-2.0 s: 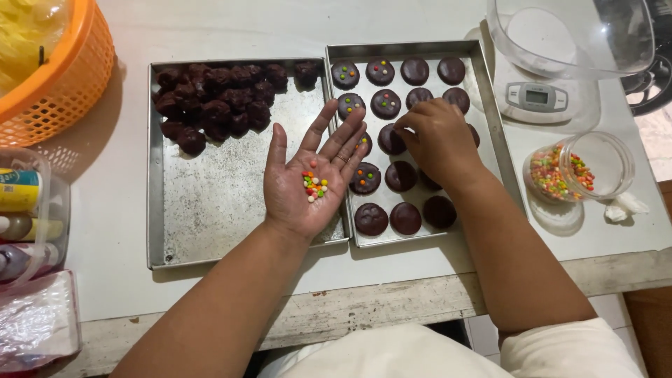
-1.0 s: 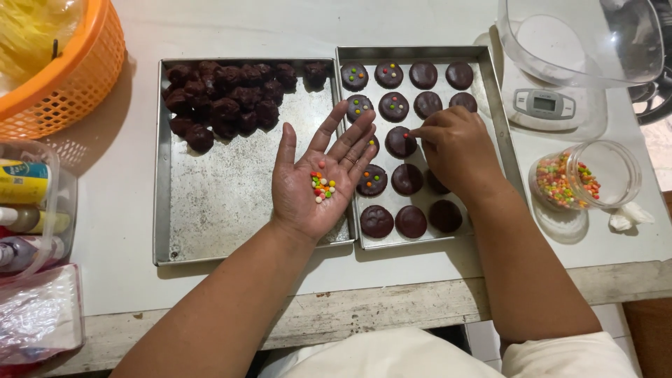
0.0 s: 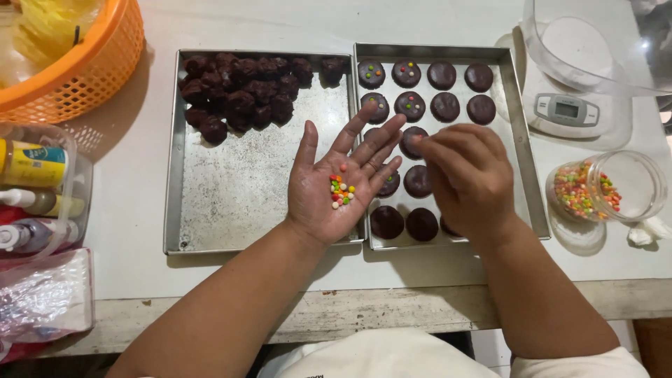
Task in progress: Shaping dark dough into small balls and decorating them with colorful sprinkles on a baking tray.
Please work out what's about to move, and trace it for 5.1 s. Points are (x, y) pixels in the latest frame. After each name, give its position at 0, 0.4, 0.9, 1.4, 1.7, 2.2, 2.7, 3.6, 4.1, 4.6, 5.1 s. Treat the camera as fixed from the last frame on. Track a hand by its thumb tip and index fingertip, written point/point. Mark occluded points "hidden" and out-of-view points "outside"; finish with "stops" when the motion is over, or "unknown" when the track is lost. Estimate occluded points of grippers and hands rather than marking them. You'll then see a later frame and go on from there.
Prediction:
handful of colorful sprinkles: (341, 191) (353, 203) (358, 207) (339, 193) (339, 193) (337, 193) (337, 194) (358, 209) (359, 211) (332, 191) (335, 193)
pink sprinkle: (342, 167) (358, 179) (366, 183) (340, 168) (341, 169) (339, 169) (339, 170) (365, 186) (367, 190) (335, 166) (336, 168)
left hand: (311, 121)/(374, 105) (328, 129)/(396, 119) (337, 136)/(401, 127) (306, 123)/(367, 106) (307, 124)/(369, 107) (304, 123)/(366, 107) (305, 125)/(366, 109) (341, 137)/(404, 134) (344, 139)/(407, 139) (301, 121)/(360, 105) (304, 124)/(362, 107)
right hand: (432, 150)/(417, 143) (381, 203)/(371, 198) (379, 207)/(373, 195) (426, 146)/(430, 148) (427, 141)/(432, 145) (441, 144)/(429, 143) (442, 155)/(423, 151) (383, 203)/(371, 197) (370, 208)/(368, 205) (439, 132)/(443, 131) (420, 138)/(421, 140)

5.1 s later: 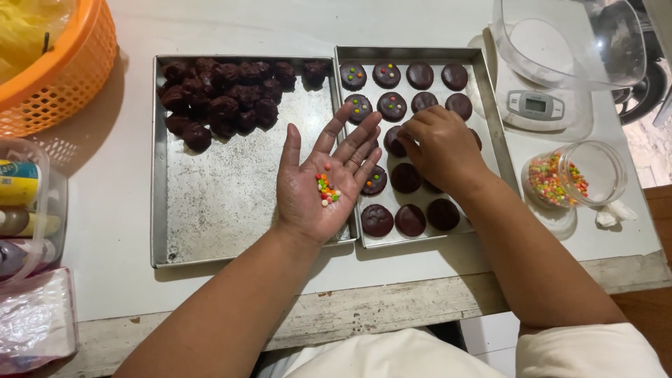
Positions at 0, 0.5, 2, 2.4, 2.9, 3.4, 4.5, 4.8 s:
handful of colorful sprinkles: (327, 190) (327, 189) (343, 201) (351, 208) (358, 212) (330, 192) stops
pink sprinkle: (327, 166) (328, 166) (350, 176) (354, 186) hidden hidden hidden hidden
left hand: (293, 123)/(349, 105) (292, 123)/(350, 106) (315, 129)/(381, 115) (334, 134)/(399, 128) (346, 139)/(406, 136) (299, 122)/(355, 104) stops
right hand: (403, 135)/(405, 136) (409, 135)/(410, 145) (390, 170)/(384, 165) (376, 192)/(369, 184) (371, 188)/(372, 183) (428, 156)/(427, 152) (427, 175)/(406, 171) (426, 176)/(405, 172)

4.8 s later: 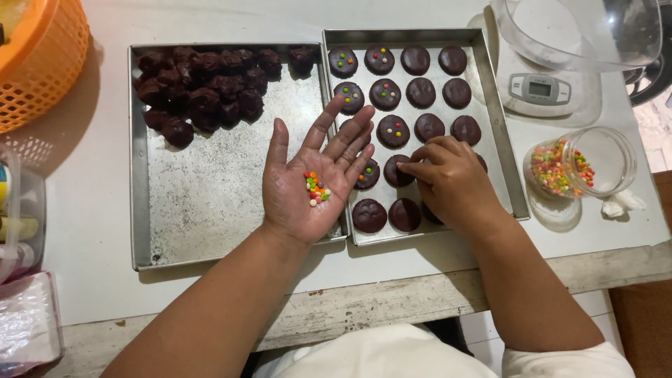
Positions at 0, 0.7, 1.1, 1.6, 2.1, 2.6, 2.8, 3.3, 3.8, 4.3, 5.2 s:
handful of colorful sprinkles: (316, 188) (326, 195) (330, 199) (322, 196) (317, 191) (318, 191) (318, 191) (318, 191) (324, 194) (322, 193) (318, 194)
orange sprinkle: hidden hidden hidden (387, 153) (398, 161) (405, 167) (408, 169) hidden hidden hidden hidden
left hand: (279, 118)/(340, 98) (293, 116)/(364, 100) (301, 119)/(377, 107) (288, 119)/(356, 100) (279, 118)/(342, 97) (280, 119)/(345, 97) (279, 119)/(344, 98) (282, 120)/(346, 99) (287, 118)/(357, 99) (283, 118)/(356, 97) (279, 119)/(346, 98)
right hand: (423, 170)/(400, 166) (361, 182)/(353, 177) (336, 182)/(334, 177) (390, 154)/(393, 149) (412, 165)/(413, 164) (421, 167)/(413, 168) (430, 169)/(417, 165) (428, 172)/(410, 167) (351, 197)/(348, 191) (341, 196)/(336, 192) (385, 163)/(390, 159)

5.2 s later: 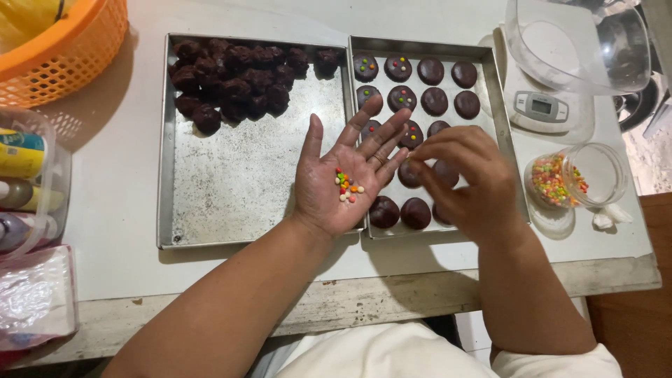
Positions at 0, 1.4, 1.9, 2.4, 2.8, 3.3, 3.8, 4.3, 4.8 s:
left hand: (316, 113)/(378, 98) (315, 113)/(378, 99) (312, 112)/(374, 96) (303, 109)/(364, 89) (323, 116)/(389, 105) (326, 118)/(391, 107) (321, 115)/(387, 103) (306, 107)/(365, 89) (306, 107)/(369, 89)
right hand: (409, 161)/(414, 158) (429, 184)/(416, 179) (459, 156)/(451, 147) (486, 136)/(493, 122) (378, 191)/(374, 185) (364, 193)/(367, 191) (404, 179)/(409, 173) (394, 203)/(396, 202) (394, 204)/(389, 203)

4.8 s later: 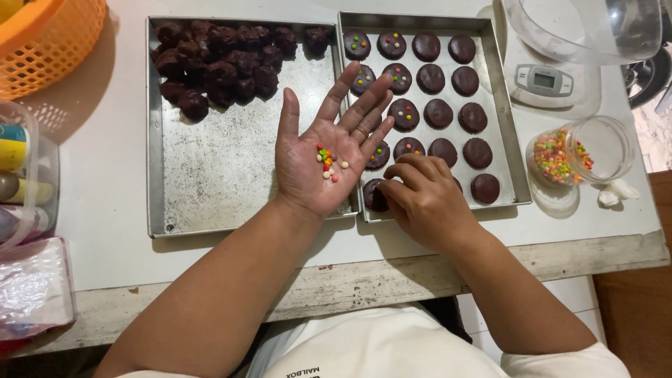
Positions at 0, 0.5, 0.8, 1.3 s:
handful of colorful sprinkles: (328, 162) (328, 163) (332, 165) (337, 173)
left hand: (289, 87)/(356, 66) (292, 89)/(356, 68) (296, 91)/(363, 71) (304, 95)/(377, 78)
right hand: (388, 187)/(383, 187) (396, 193)/(380, 188) (429, 160)/(418, 153) (365, 172)/(360, 170)

